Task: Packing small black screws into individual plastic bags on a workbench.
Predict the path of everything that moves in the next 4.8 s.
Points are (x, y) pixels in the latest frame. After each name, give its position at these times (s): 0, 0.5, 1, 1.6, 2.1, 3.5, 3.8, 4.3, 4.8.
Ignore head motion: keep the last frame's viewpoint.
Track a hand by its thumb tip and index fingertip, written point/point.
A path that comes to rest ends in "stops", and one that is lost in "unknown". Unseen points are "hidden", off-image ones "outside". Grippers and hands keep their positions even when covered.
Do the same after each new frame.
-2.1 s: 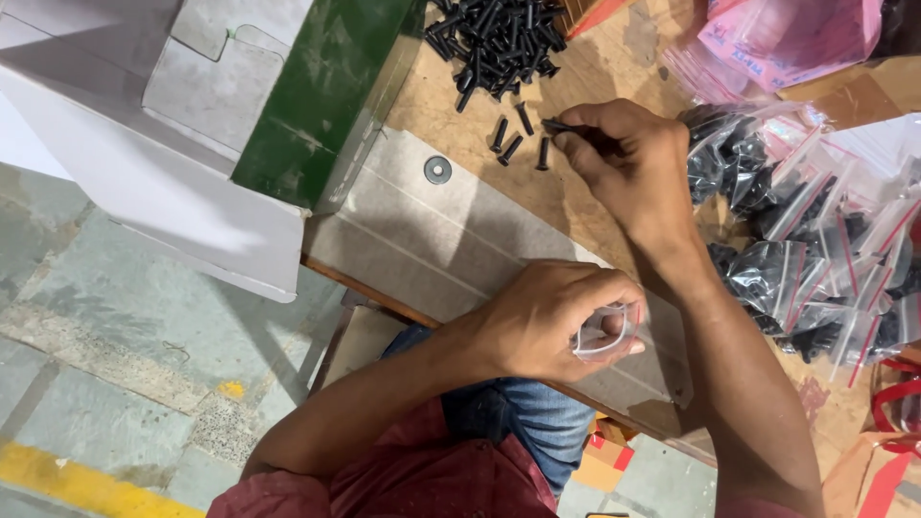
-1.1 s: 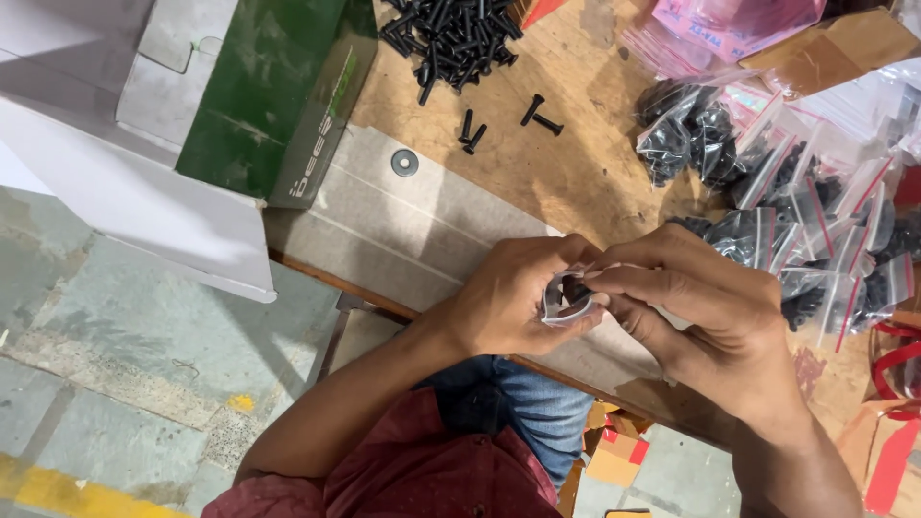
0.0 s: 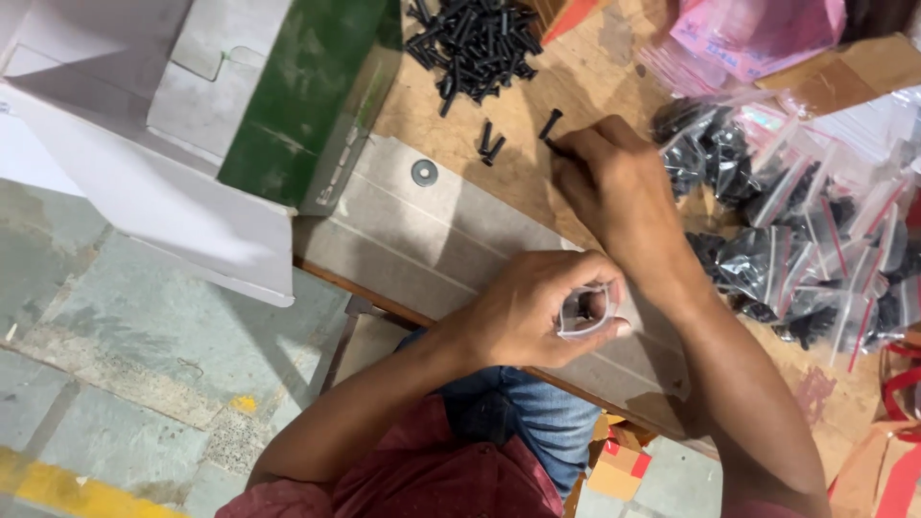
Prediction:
small clear zip bag: (586, 309) (588, 312) (581, 305) (574, 313) (575, 307) (594, 280) stops
black screw: (550, 124) (536, 126) (638, 245) hidden hidden hidden hidden hidden hidden
left hand: (622, 332)/(614, 295) (625, 335)/(614, 294) (619, 326)/(609, 289) (602, 332)/(605, 288) (616, 334)/(615, 270) (589, 277)/(578, 232) (595, 282)/(583, 233) (594, 277)/(574, 240) (599, 278)/(571, 253)
right hand: (551, 173)/(557, 148) (549, 142)/(544, 110) (663, 233)/(659, 199) (628, 362)/(585, 303) (626, 319)/(590, 288) (611, 289)/(619, 272) (614, 290)/(618, 268) (610, 288)/(616, 269) (607, 292)/(612, 274)

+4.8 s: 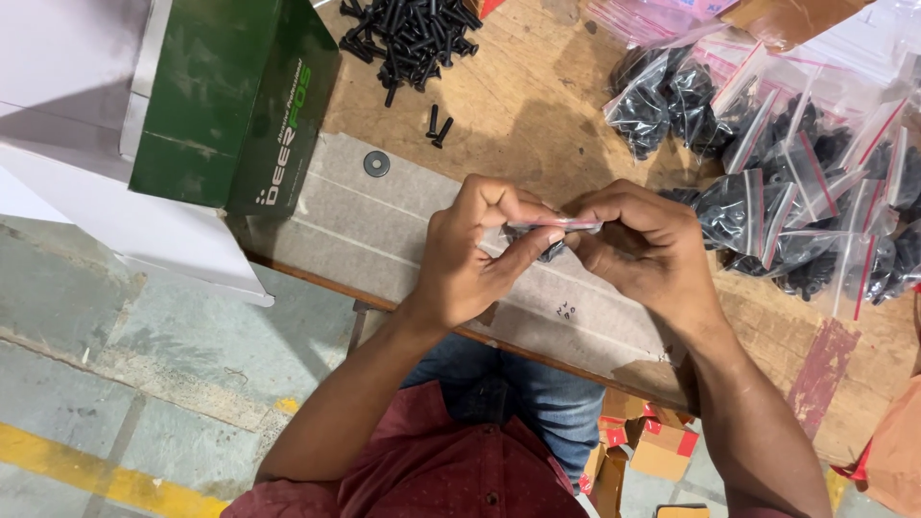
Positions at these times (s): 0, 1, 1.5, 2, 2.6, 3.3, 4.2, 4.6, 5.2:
small clear zip bag: (548, 236) (556, 238) (557, 247) (553, 248) (605, 234) (688, 194) stops
left hand: (554, 231)/(514, 210) (531, 228)/(480, 202) (546, 251)/(540, 227) (546, 240)/(509, 199) (530, 222)/(515, 188) (529, 229)/(527, 208) (427, 156)/(437, 109) (431, 152)/(437, 118) (428, 153)/(429, 118)
right hand: (575, 246)/(575, 226) (581, 249)/(580, 226) (574, 255)/(570, 232) (568, 257)/(571, 237) (622, 251)/(619, 243) (704, 212)/(739, 193) (569, 270)/(571, 247) outside outside

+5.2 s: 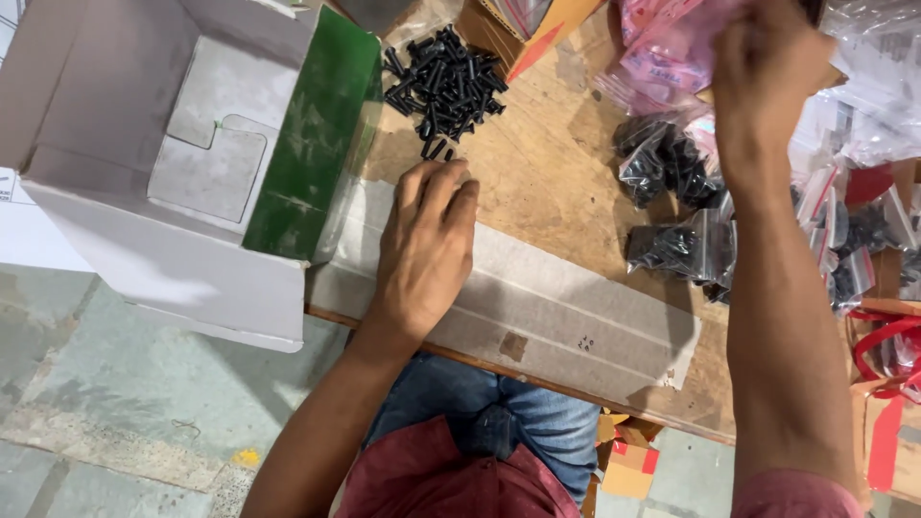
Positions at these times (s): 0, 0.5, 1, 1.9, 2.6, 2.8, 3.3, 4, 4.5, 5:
small clear zip bag: (708, 36) (635, 166) (629, 185) (633, 208) (635, 205) (629, 204) (615, 205) (622, 229) (612, 224) (600, 238)
left hand: (468, 214)/(472, 184) (622, 208)/(593, 119) (589, 184)/(572, 110) (633, 253)/(637, 197) (634, 232)/(634, 197) (614, 220)/(618, 200) (604, 193)/(602, 185) (598, 257)/(650, 190) (593, 231)/(607, 193) (607, 240)/(626, 197)
right hand: (737, 36)/(722, 35) (640, 196)/(680, 130) (675, 206)/(707, 151) (617, 223)/(630, 228) (628, 218)/(624, 218) (630, 218)/(621, 218) (603, 235)/(624, 247) (606, 232)/(611, 219) (635, 247)/(673, 224) (590, 265)/(597, 245)

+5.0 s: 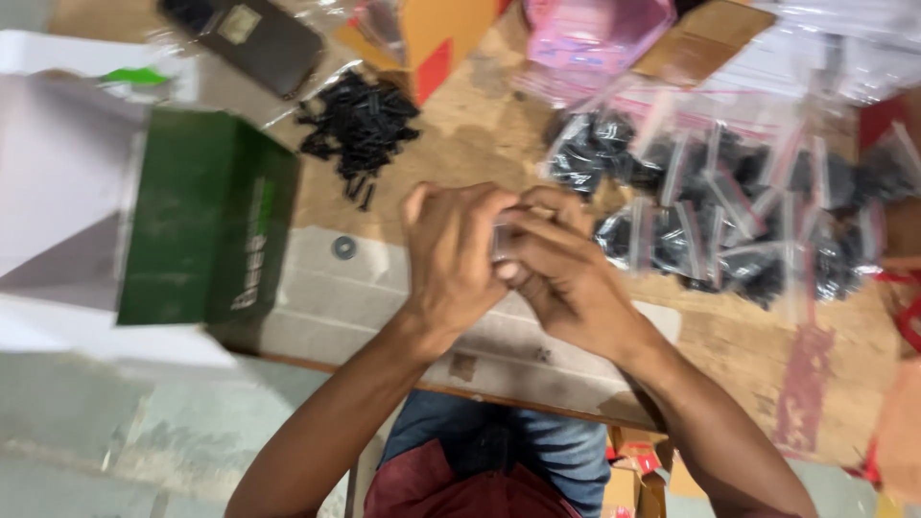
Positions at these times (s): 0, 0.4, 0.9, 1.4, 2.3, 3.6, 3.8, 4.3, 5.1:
small clear zip bag: (504, 240) (497, 238) (489, 235) (475, 230) (506, 235) (555, 365) (564, 363) (493, 414) (432, 324)
black screw: (367, 196) (367, 196) (367, 196) (367, 196) (367, 196) (369, 195) (385, 194) (381, 173) (431, 315)
left hand: (519, 239)/(509, 195) (507, 230)/(504, 202) (506, 227)/(499, 204) (490, 235)/(476, 222) (506, 232)/(507, 207) (559, 361)/(573, 346) (576, 355)/(581, 337) (538, 417)/(510, 406) (467, 306)/(431, 291)
right hand: (504, 270)/(502, 249) (535, 285)/(491, 260) (515, 282)/(485, 224) (502, 269)/(485, 239) (504, 267)/(489, 242) (399, 205)/(343, 184) (402, 212)/(367, 186) (404, 195)/(395, 170) (467, 337)/(430, 311)

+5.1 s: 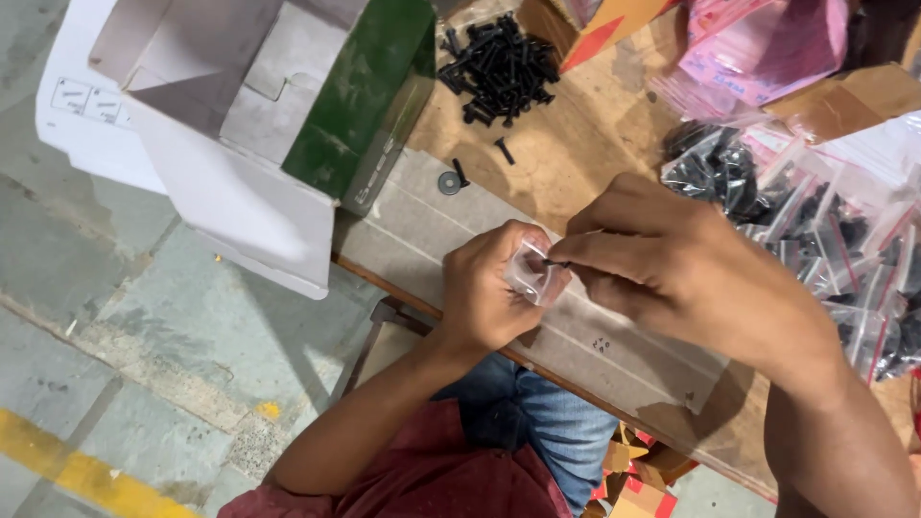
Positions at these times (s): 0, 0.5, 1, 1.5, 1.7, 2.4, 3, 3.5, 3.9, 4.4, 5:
small clear zip bag: (534, 273) (527, 276) (523, 300) (522, 325) (515, 306) (540, 326) (539, 314) (545, 331) (544, 331) (544, 313) (542, 310)
black screw: (460, 173) (460, 173) (460, 173) (484, 175) (560, 178) (598, 345) hidden hidden hidden hidden hidden
black screw: (504, 150) (504, 150) (518, 144) (535, 202) (543, 229) (574, 337) hidden hidden hidden hidden hidden
black screw: hidden hidden hidden hidden hidden hidden hidden hidden (519, 139) (542, 148) (633, 234)
left hand: (573, 268)/(546, 244) (566, 281)/(540, 253) (566, 306)/(537, 289) (565, 327)/(536, 311) (565, 309)/(535, 293) (577, 329)/(556, 304) (592, 334)/(554, 301) (590, 341)/(555, 312) (587, 340)/(551, 314) (586, 328)/(555, 302) (583, 323)/(553, 302)
right hand: (585, 288)/(562, 254) (557, 268)/(542, 240) (510, 155)/(513, 138) (488, 189)/(485, 169) (573, 201)/(564, 177) (612, 371)/(594, 325) (600, 239)/(597, 220) (513, 122)/(543, 99) (544, 145)/(545, 136) (543, 162)/(547, 151) (652, 220)/(648, 207)

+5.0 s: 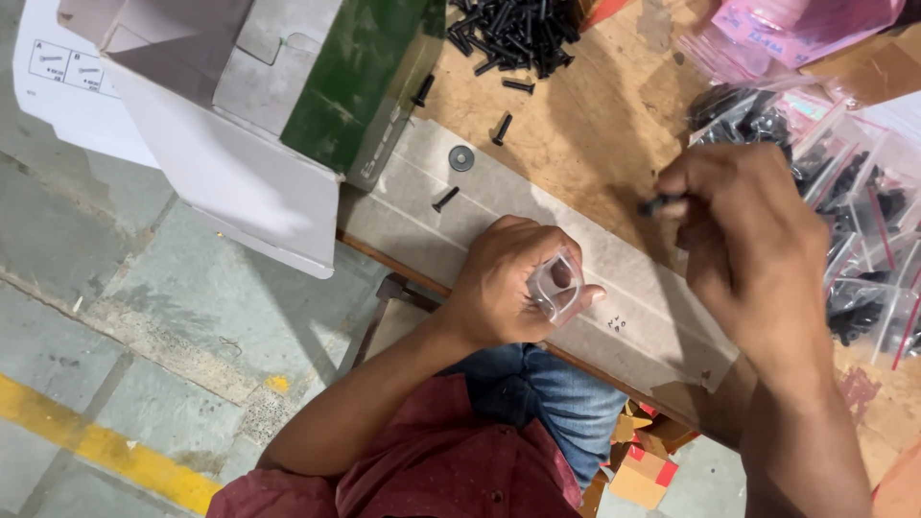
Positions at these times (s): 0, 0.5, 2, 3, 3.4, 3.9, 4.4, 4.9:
small clear zip bag: (555, 286) (556, 282) (559, 317) (574, 366) (574, 359) (563, 305) (568, 306) (570, 315)
black screw: (658, 204) (591, 274) (565, 303) hidden hidden hidden hidden hidden
black screw: (445, 199) (445, 199) (445, 199) (445, 199) (449, 177) hidden hidden hidden
black screw: (501, 128) (501, 128) (501, 128) (511, 137) (541, 201) (593, 316) hidden hidden
black screw: (518, 85) (518, 85) (518, 85) (518, 85) (518, 85) (518, 85) (518, 85) (498, 108)
left hand: (599, 299)/(568, 277) (600, 295)/(573, 267) (579, 328)/(583, 288) (571, 370)/(596, 354) (578, 363)/(593, 348) (597, 331)/(584, 293) (610, 339)/(587, 301) (602, 342)/(589, 306)
right hand: (680, 189)/(677, 174) (640, 288)/(609, 242) (615, 371)/(582, 313) (563, 139)/(525, 118) (504, 205)/(464, 172) (617, 358)/(606, 311) (601, 172)/(591, 138) (510, 121)/(524, 107)

